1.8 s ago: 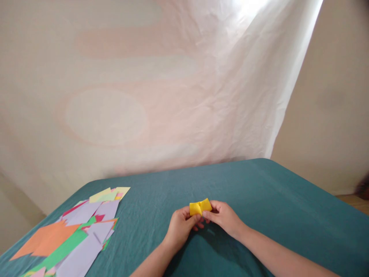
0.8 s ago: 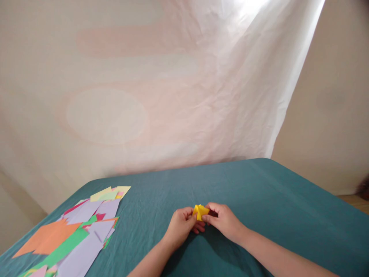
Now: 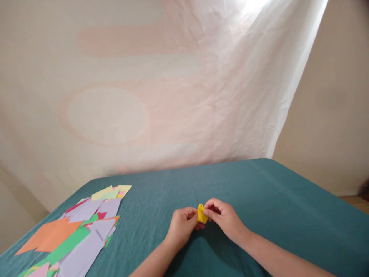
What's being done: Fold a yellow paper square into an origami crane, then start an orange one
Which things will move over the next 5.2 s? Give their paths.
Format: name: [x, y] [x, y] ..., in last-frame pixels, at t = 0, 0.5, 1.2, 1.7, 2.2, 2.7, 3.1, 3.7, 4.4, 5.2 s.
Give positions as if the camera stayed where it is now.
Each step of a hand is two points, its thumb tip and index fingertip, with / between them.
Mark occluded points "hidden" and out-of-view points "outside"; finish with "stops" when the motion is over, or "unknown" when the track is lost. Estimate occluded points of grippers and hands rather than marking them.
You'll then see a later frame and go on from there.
folded yellow origami paper: [202, 214] [202, 215] [201, 213] [201, 211] [202, 216] [200, 211] [200, 211] [200, 211] [204, 222] [200, 215]
left hand: [203, 214]/[206, 218] [203, 212]/[206, 216] [205, 215]/[204, 217] [203, 214]/[202, 214] [200, 212]/[200, 210] [198, 207]/[198, 210] [200, 210]/[200, 211] [200, 210]/[200, 213] [205, 219]/[205, 223] [201, 214]/[201, 217]

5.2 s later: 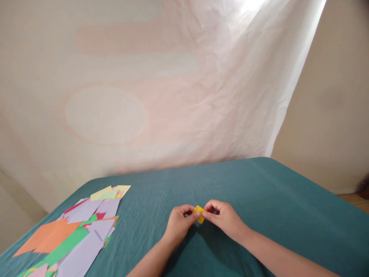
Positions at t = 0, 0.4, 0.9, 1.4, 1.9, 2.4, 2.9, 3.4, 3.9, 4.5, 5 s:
folded yellow origami paper: [199, 215] [202, 218] [204, 221] [203, 218] [198, 212] [200, 211] [199, 211] [200, 211] [200, 210] [200, 212] [198, 206]
left hand: [201, 213]/[201, 216] [202, 213]/[203, 218] [200, 217]/[202, 223] [200, 214]/[202, 220] [195, 209]/[196, 214] [196, 215]/[193, 218] [193, 211]/[193, 216] [195, 212]/[195, 208] [193, 213]/[197, 208] [196, 214]/[196, 215] [198, 211]/[196, 211]
right hand: [204, 214]/[205, 216] [205, 212]/[204, 215] [205, 212]/[204, 216] [204, 216]/[205, 221] [205, 213]/[206, 217] [206, 208]/[206, 211] [206, 208]/[206, 212] [207, 209]/[206, 212] [206, 208]/[206, 211] [207, 204]/[206, 211] [203, 213]/[202, 209]

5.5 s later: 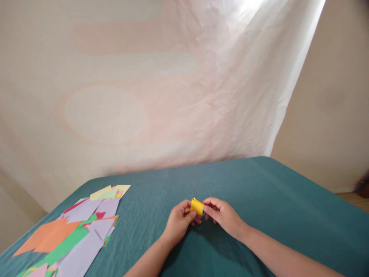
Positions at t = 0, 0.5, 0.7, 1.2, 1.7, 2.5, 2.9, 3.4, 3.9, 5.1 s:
folded yellow origami paper: [197, 206] [197, 207] [197, 207] [200, 208] [200, 211] [202, 214] [203, 215] [203, 220] [200, 214] [199, 211]
left hand: [198, 212]/[198, 211] [198, 212]/[198, 211] [199, 212]/[199, 211] [201, 213]/[200, 213] [200, 211]/[200, 216] [203, 213]/[204, 217] [205, 217]/[205, 217] [203, 216]/[203, 222] [203, 217]/[201, 217] [198, 209]/[196, 214]
right hand: [204, 209]/[201, 208] [204, 209]/[201, 210] [204, 208]/[201, 210] [203, 211]/[202, 211] [203, 214]/[204, 215] [203, 213]/[203, 214] [202, 216]/[202, 210] [203, 220]/[206, 220] [203, 215]/[203, 210] [204, 209]/[206, 214]

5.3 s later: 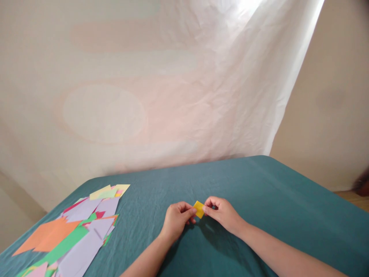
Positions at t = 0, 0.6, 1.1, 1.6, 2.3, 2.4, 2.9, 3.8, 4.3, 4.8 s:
folded yellow origami paper: [199, 209] [199, 212] [199, 215] [200, 219] [200, 212] [200, 213] [200, 216] [197, 215] [196, 205] [198, 203]
left hand: [197, 209]/[195, 214] [196, 211]/[195, 216] [196, 211]/[195, 215] [196, 211]/[197, 215] [195, 210]/[199, 216] [195, 209]/[199, 216] [198, 212]/[200, 217] [200, 212]/[199, 217] [202, 214]/[200, 213] [200, 209]/[196, 215]

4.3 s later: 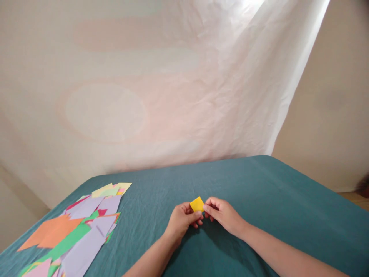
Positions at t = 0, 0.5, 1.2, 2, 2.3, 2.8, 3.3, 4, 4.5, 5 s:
folded yellow origami paper: [197, 205] [199, 202] [203, 215] [202, 210] [205, 214] [199, 217] [197, 229] [196, 224] [195, 222] [199, 225]
left hand: [204, 213]/[202, 213] [201, 208]/[197, 214] [204, 220]/[201, 225] [199, 208]/[199, 215] [204, 215]/[204, 218] [198, 208]/[198, 213] [198, 221]/[203, 221] [194, 232]/[198, 235] [191, 228]/[194, 232] unknown
right hand: [205, 207]/[207, 213] [204, 209]/[207, 216] [203, 211]/[205, 214] [204, 207]/[206, 211] [204, 209]/[205, 211] [204, 213]/[205, 216] [206, 213]/[204, 217] [207, 221]/[201, 226] [208, 223]/[203, 229] [215, 232]/[206, 236]

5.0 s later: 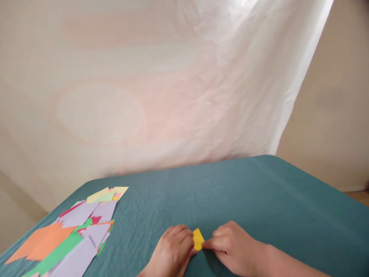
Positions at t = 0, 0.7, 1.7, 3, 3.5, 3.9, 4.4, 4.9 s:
right hand: [216, 249]/[205, 253] [213, 249]/[204, 249] [206, 241]/[207, 247] [205, 239]/[206, 243] [207, 240]/[208, 244] [209, 242]/[209, 245] [211, 240]/[203, 250] [210, 250]/[205, 253]

